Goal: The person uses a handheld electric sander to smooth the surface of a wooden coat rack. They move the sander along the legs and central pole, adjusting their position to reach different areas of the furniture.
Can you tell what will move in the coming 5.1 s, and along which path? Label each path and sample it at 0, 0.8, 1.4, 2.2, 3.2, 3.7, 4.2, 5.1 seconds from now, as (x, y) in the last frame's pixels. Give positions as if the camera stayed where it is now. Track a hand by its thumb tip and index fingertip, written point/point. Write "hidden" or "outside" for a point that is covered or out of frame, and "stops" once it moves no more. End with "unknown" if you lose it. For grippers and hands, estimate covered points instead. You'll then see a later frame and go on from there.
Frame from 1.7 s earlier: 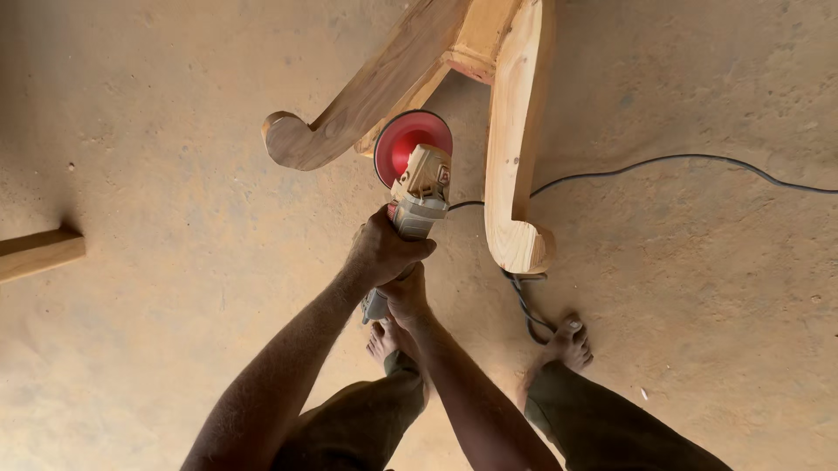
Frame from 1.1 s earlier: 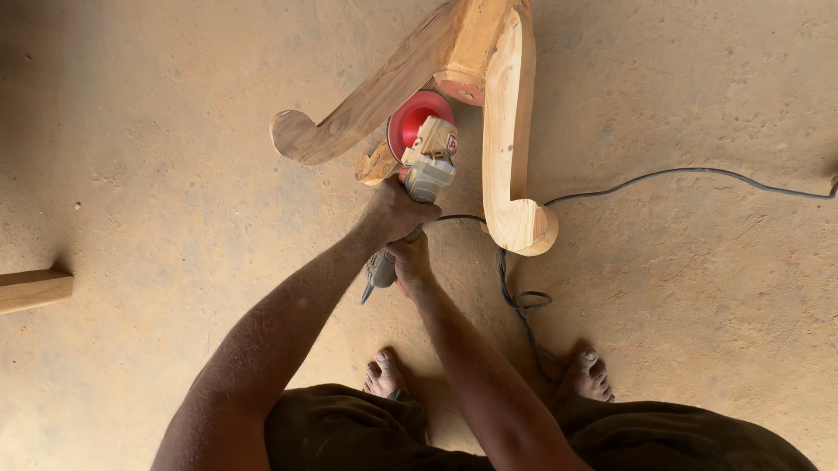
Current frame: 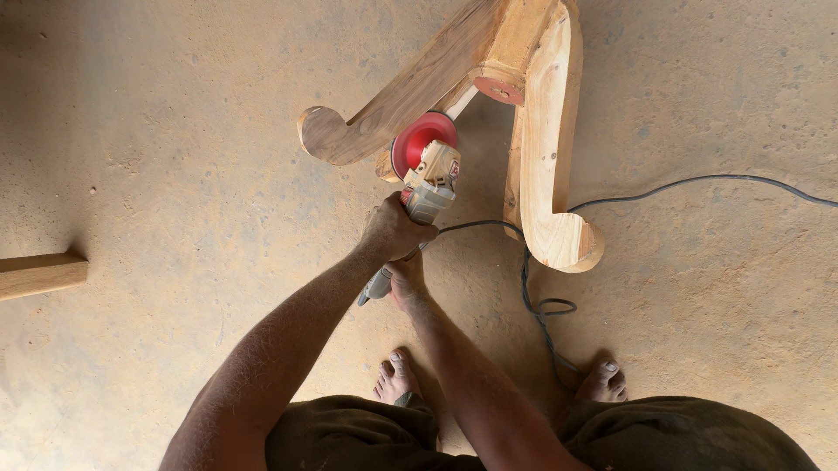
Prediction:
electric sander with red disc: (426, 191) (395, 223) (450, 216) (454, 224) (492, 198) (509, 168) (506, 208) (501, 250)
left hand: (442, 234)/(415, 203) (417, 261)/(399, 239) (465, 252)/(472, 243) (469, 259)/(476, 250) (516, 226)/(519, 222) (536, 188)/(542, 183) (533, 229)/(541, 226) (520, 275)/(534, 273)
right hand: (369, 246)/(378, 221) (346, 280)/(357, 260) (424, 291)/(444, 257) (444, 309)/(467, 279) (475, 288)/(496, 248) (493, 257)/(525, 214) (494, 293)/(520, 254) (491, 338)/(534, 293)

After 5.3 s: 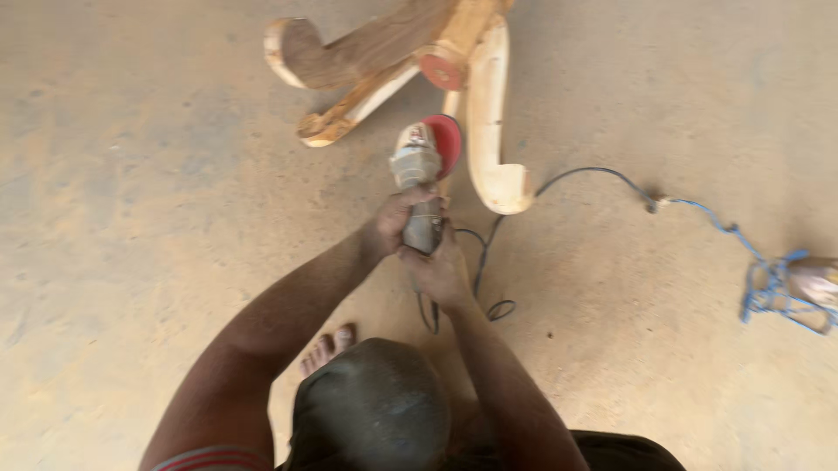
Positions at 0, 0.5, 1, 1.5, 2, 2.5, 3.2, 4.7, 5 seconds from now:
electric sander with red disc: (419, 170) (371, 220) (402, 248) (416, 165) (401, 241) (358, 199) (351, 181) (389, 183) (429, 164)
left hand: (438, 187)/(442, 186) (379, 223)/(388, 218) (415, 268)/(423, 273) (435, 178)/(442, 183) (422, 258)/(427, 260) (387, 236)/(375, 230) (379, 210)/(366, 210) (415, 212)/(406, 211) (454, 196)/(441, 195)
right hand: (400, 245)/(430, 209) (351, 289)/(400, 253) (385, 327)/(429, 285) (400, 244)/(433, 206) (392, 319)/(425, 280) (338, 289)/(360, 250) (327, 263)/(348, 233) (367, 267)/(386, 240) (395, 242)/(416, 223)

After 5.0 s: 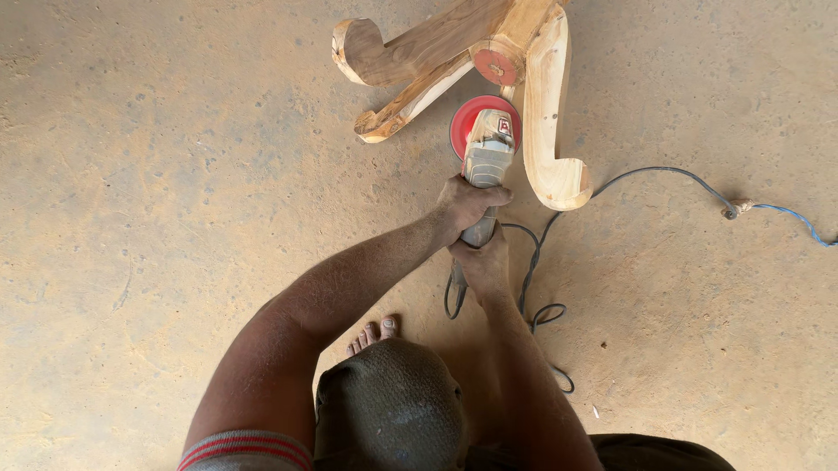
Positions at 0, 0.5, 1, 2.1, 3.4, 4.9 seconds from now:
electric sander with red disc: (486, 161) (458, 212) (398, 218) hidden hidden hidden
left hand: (511, 194)/(497, 193) (485, 239)/(472, 235) (453, 238)/(444, 228) unknown
right hand: (448, 239)/(469, 221) (421, 279)/(442, 254) (391, 301)/(424, 244) unknown

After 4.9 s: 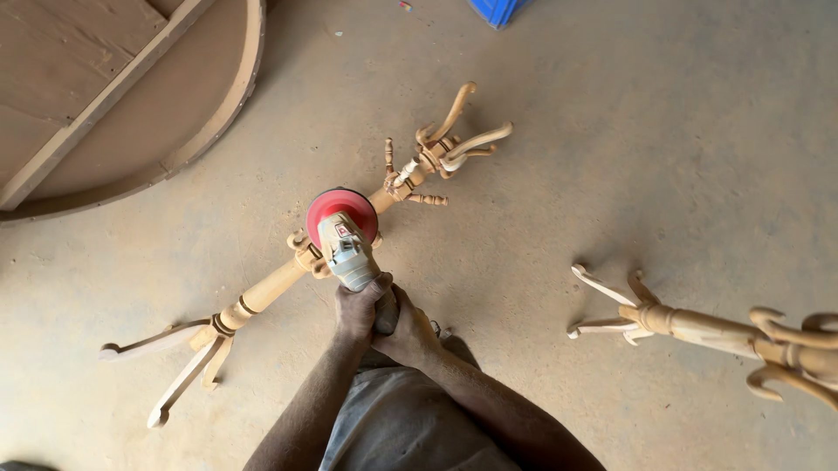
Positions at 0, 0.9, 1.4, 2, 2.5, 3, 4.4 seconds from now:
electric sander with red disc: (351, 259) (382, 205) (383, 202) (382, 206) (381, 199) (378, 197) (396, 227)
left hand: (388, 276)/(379, 271) (405, 197)/(397, 208) (403, 198)/(397, 208) (404, 206)/(395, 214) (400, 201)/(394, 210) (397, 202)/(390, 210) (418, 232)/(410, 239)
right hand: (365, 335)/(385, 281) (379, 245)/(393, 227) (378, 240)/(394, 222) (377, 241)/(392, 224) (375, 236)/(394, 221) (369, 232)/(388, 220) (401, 265)/(412, 247)

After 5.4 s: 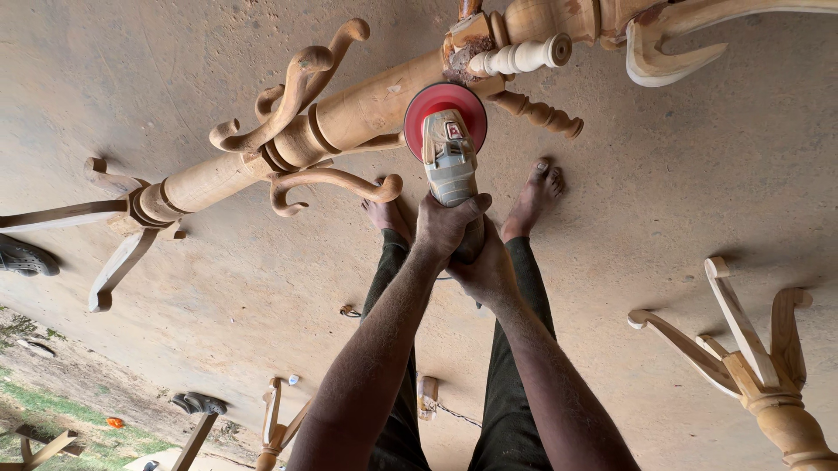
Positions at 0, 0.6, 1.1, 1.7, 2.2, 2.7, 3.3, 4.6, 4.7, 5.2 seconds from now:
electric sander with red disc: (449, 160) (459, 159) (432, 138) (430, 132) (420, 108) (414, 113) (452, 164) (477, 167) (482, 164) (491, 160)
left hand: (487, 201)/(471, 188) (493, 203)/(472, 187) (471, 180)/(454, 168) (466, 177)/(448, 163) (458, 155)/(438, 144) (450, 155)/(434, 144) (490, 209)/(471, 195) (510, 213)/(489, 195) (513, 212)/(489, 193) (521, 207)/(495, 186)
right hand: (434, 256)/(467, 210) (436, 254)/(467, 218) (417, 239)/(452, 192) (415, 236)/(452, 191) (393, 215)/(437, 166) (390, 218)/(434, 170) (436, 263)/(469, 223) (454, 264)/(489, 224) (455, 265)/(493, 223) (458, 259)/(504, 215)

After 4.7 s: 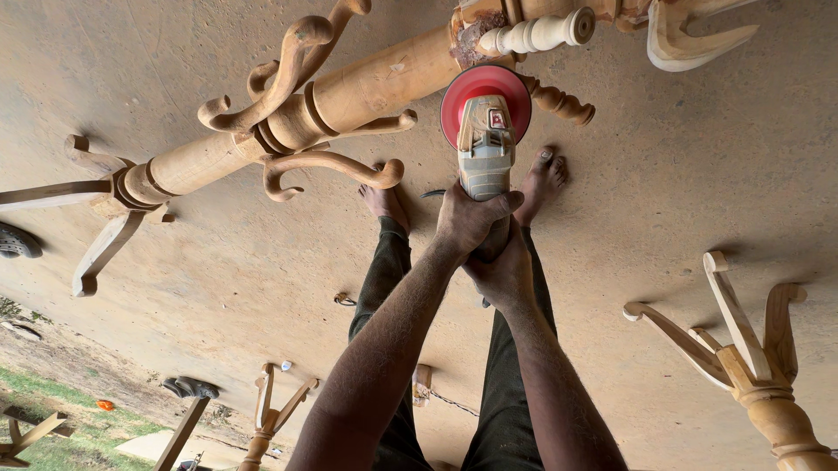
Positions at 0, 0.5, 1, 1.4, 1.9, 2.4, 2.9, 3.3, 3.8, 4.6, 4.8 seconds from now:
electric sander with red disc: (486, 150) (495, 146) (468, 143) (458, 141) (444, 132) (430, 139) (430, 114) (419, 96) (426, 97) (439, 129) (435, 133)
left hand: (518, 201)/(492, 181) (526, 196)/(499, 174) (503, 194)/(482, 180) (492, 190)/(474, 176) (481, 182)/(464, 166) (468, 182)/(452, 168) (467, 162)/(449, 150) (460, 144)/(439, 135) (467, 145)/(443, 136) (477, 176)/(450, 159) (473, 181)/(449, 164)
right hand: (455, 254)/(495, 212) (459, 249)/(506, 204) (443, 249)/(480, 210) (432, 245)/(473, 201) (423, 240)/(463, 195) (410, 239)/(455, 187) (406, 220)/(447, 171) (400, 210)/(437, 163) (401, 213)/(436, 168) (413, 232)/(441, 194) (410, 240)/(441, 199)

